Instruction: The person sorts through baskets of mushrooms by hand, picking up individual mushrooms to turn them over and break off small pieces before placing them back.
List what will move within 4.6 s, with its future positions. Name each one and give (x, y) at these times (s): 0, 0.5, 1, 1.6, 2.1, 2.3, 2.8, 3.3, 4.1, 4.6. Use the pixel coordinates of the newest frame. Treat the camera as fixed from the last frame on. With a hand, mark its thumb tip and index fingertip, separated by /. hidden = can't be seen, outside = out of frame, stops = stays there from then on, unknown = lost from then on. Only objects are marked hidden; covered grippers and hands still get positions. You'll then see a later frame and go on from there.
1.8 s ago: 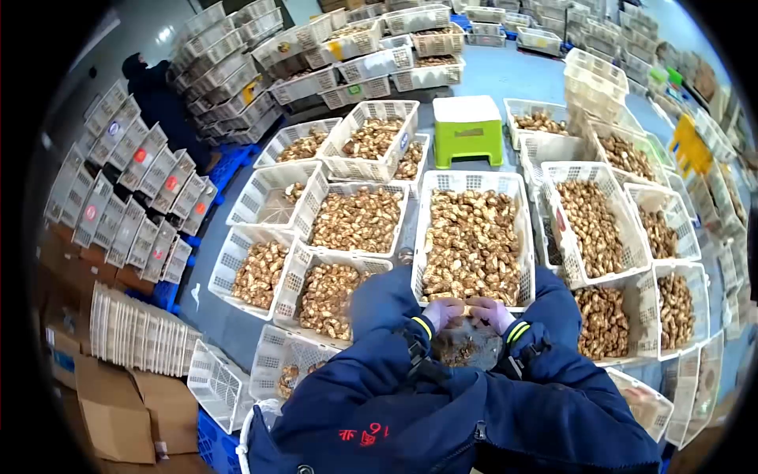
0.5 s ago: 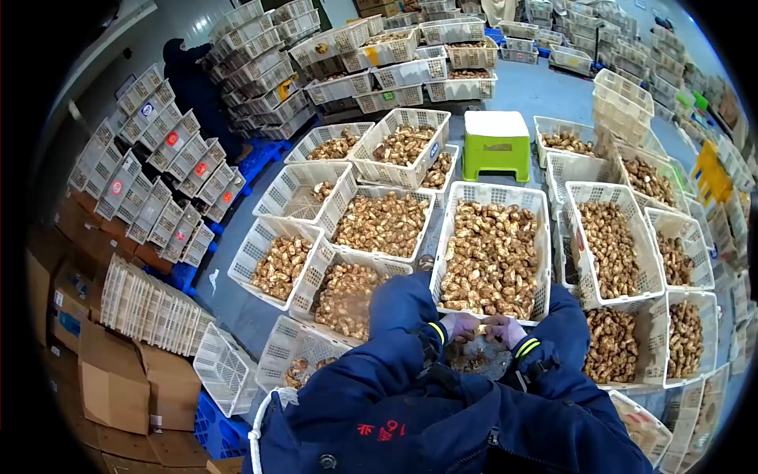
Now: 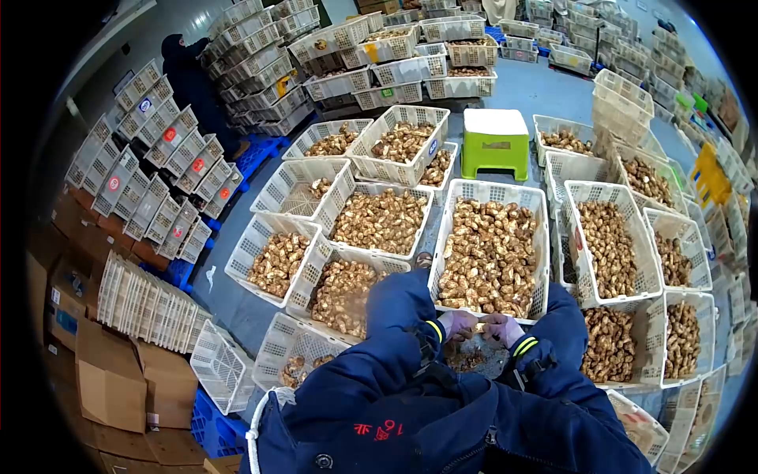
stubby brown-and-cream mushroom: (480, 327) (484, 326) (484, 318) (483, 308) (479, 307) (468, 277) hidden hidden hidden hidden
left hand: (472, 315)/(477, 319) (478, 323)/(480, 326) (479, 326)/(479, 330) (473, 300)/(478, 299) (472, 302)/(476, 300) (462, 275)/(471, 267) (467, 237)/(468, 242) (461, 239)/(463, 241) (456, 237)/(460, 237) (450, 232)/(456, 230)
right hand: (483, 327)/(480, 321) (484, 324)/(481, 320) (488, 330)/(484, 326) (490, 319)/(486, 320) (488, 320)/(485, 326) (513, 301)/(511, 299) (501, 270)/(501, 263) (545, 252)/(537, 247) (480, 283)/(480, 278) (481, 253)/(481, 251)

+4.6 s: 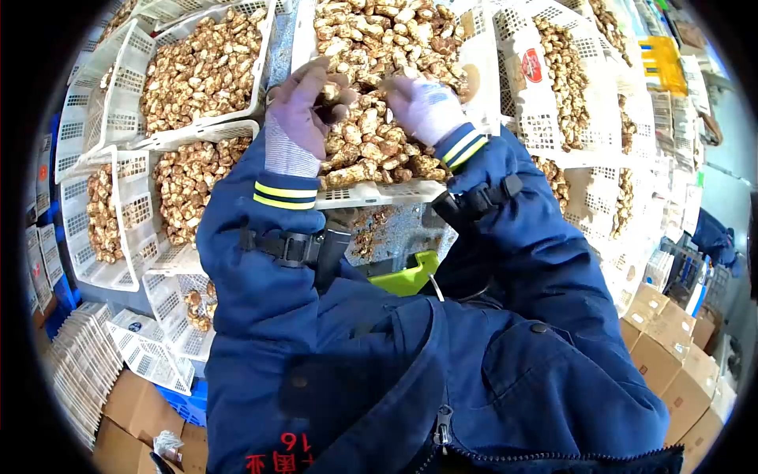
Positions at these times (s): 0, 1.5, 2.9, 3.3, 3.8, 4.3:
handful of brown-and-cream mushrooms: (330, 92) (288, 91) (346, 113) (375, 126) hidden hidden
left hand: (319, 74)/(329, 63) (255, 65)/(291, 48) (340, 86)/(361, 83) (371, 101)/(383, 101) (376, 96)/(388, 84) (323, 95)/(326, 78)
right hand: (388, 97)/(385, 90) (375, 134)/(380, 125) (401, 102)/(401, 104) (447, 85)/(428, 80) (412, 123)/(411, 99) (368, 81)/(377, 66)

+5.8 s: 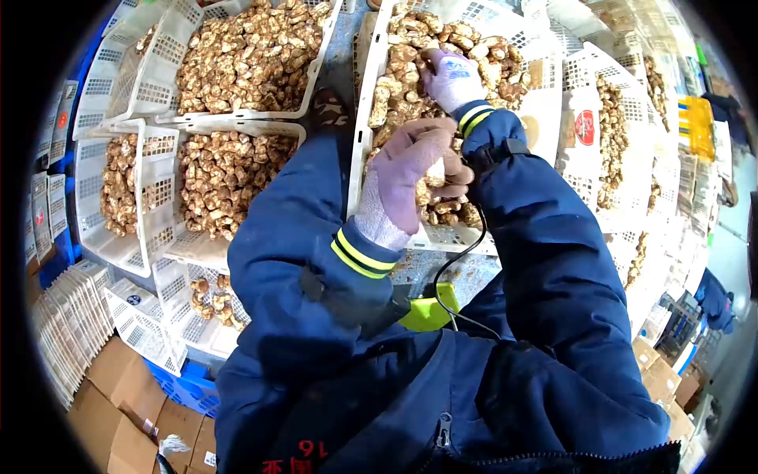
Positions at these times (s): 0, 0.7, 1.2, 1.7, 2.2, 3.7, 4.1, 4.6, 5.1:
handful of brown-and-cream mushrooms: (436, 173) (456, 180) (481, 226) (459, 200) (457, 201) (462, 214) (460, 216) (460, 211) (463, 219)
left hand: (442, 142)/(451, 131) (464, 184)/(467, 141) (504, 238)/(511, 213) (467, 212)/(482, 186) (471, 184)/(478, 174) (479, 190)/(482, 187) (477, 208)/(486, 190) (480, 194)/(483, 184) (482, 215)/(490, 191)
right hand: (427, 69)/(430, 55) (512, 155)/(513, 129) (504, 112)/(510, 95) (489, 108)/(491, 106) (465, 102)/(481, 91) (502, 140)/(489, 133) (501, 124)/(505, 99) (448, 95)/(444, 67) (512, 102)/(505, 87)

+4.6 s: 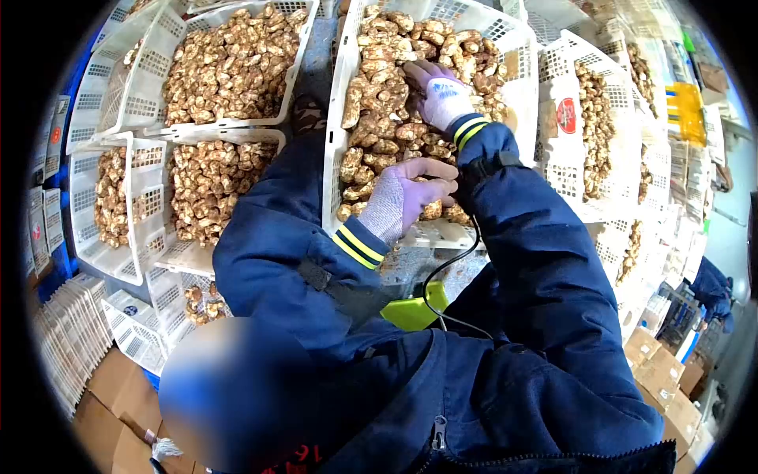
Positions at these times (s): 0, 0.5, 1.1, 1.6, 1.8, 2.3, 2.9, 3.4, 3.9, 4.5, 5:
handful of brown-and-cream mushrooms: (431, 204) (435, 211) (433, 208) (435, 215) (435, 213) (435, 213) (433, 212) (434, 217) (435, 211) (433, 195) (425, 189)
left hand: (450, 184)/(454, 176) (453, 206)/(461, 182) (451, 193)/(455, 183) (453, 228)/(463, 193) (455, 205)/(461, 188) (454, 194)/(460, 187) (451, 190)/(457, 186) (454, 196)/(460, 192) (450, 201)/(456, 189) (395, 132)/(456, 156) (387, 127)/(448, 148)
right hand: (420, 91)/(414, 63) (484, 93)/(476, 78) (443, 99)/(446, 89) (476, 141)/(467, 138) (446, 101)/(442, 86) (501, 138)/(490, 104) (494, 113)/(493, 101) (478, 137)/(477, 133) (515, 159)/(491, 157) (515, 149)/(506, 145) (514, 147)/(501, 141)

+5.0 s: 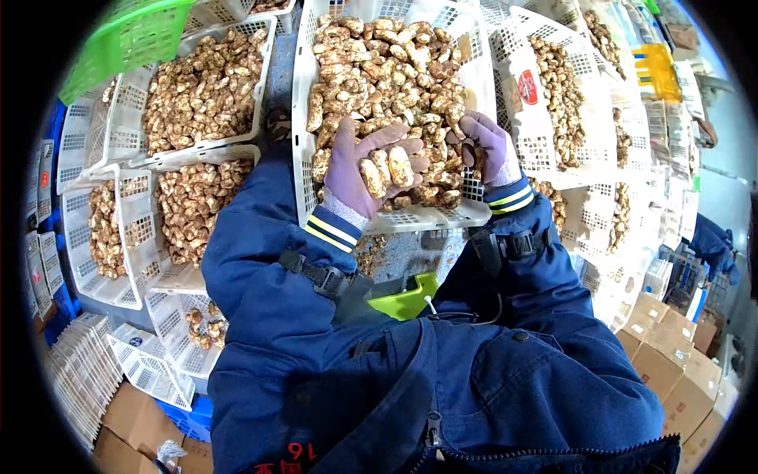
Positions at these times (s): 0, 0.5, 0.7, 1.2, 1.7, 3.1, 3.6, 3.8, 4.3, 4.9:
handful of brown-and-cream mushrooms: (386, 172) (389, 163) (391, 167) (248, 152) (376, 187) hidden hidden hidden hidden hidden
round-capped mottled mushroom: (456, 122) (430, 122) (433, 112) (454, 111) hidden hidden hidden hidden hidden hidden
left hand: (340, 120)/(403, 131) (368, 128)/(397, 121) (382, 143)/(400, 122) (232, 141)/(240, 98) (373, 163)/(376, 131) (263, 88)/(290, 90) (343, 109)/(353, 106) (370, 120)/(373, 113) (338, 112)/(341, 103) (363, 137)/(379, 127)
right hand: (467, 119)/(455, 117) (447, 127)/(437, 121) (449, 119)/(439, 112) (467, 122)/(458, 115) (408, 148)/(406, 122) (467, 138)/(463, 126) (424, 122)/(431, 111) (438, 110)/(439, 104) (385, 165)/(379, 145) (450, 122)/(431, 122)

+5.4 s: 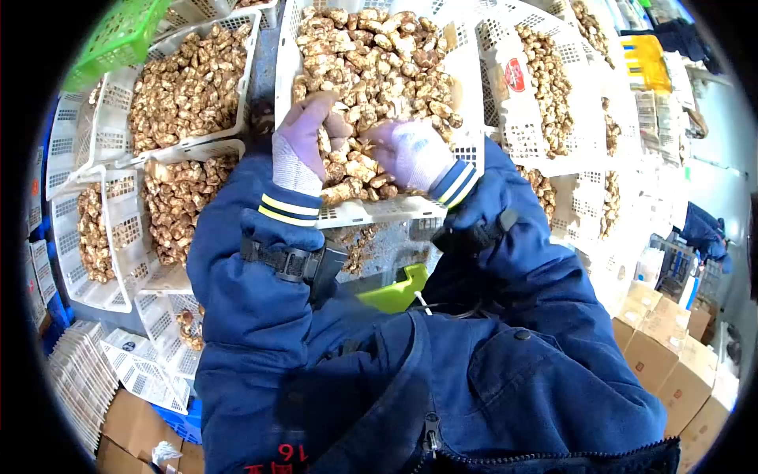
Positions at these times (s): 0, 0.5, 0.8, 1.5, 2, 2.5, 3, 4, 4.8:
long white-stemmed mushroom: hidden hidden hidden hidden hidden hidden (351, 153) (386, 117) (397, 143)
left hand: (333, 120)/(339, 97) (330, 119)/(340, 93) (352, 131)/(365, 104) (393, 130)/(399, 123) (379, 123)/(387, 109) (418, 258)/(416, 255) (406, 251)/(398, 244) (386, 128)/(394, 129) (390, 136)/(409, 144)
right hand: (374, 153)/(369, 137) (367, 187)/(363, 167) (409, 142)/(394, 121) (427, 138)/(413, 106) (418, 141)/(405, 115) (368, 144)/(352, 119) (358, 146)/(356, 135) (447, 116)/(433, 107) (419, 131)/(400, 122)

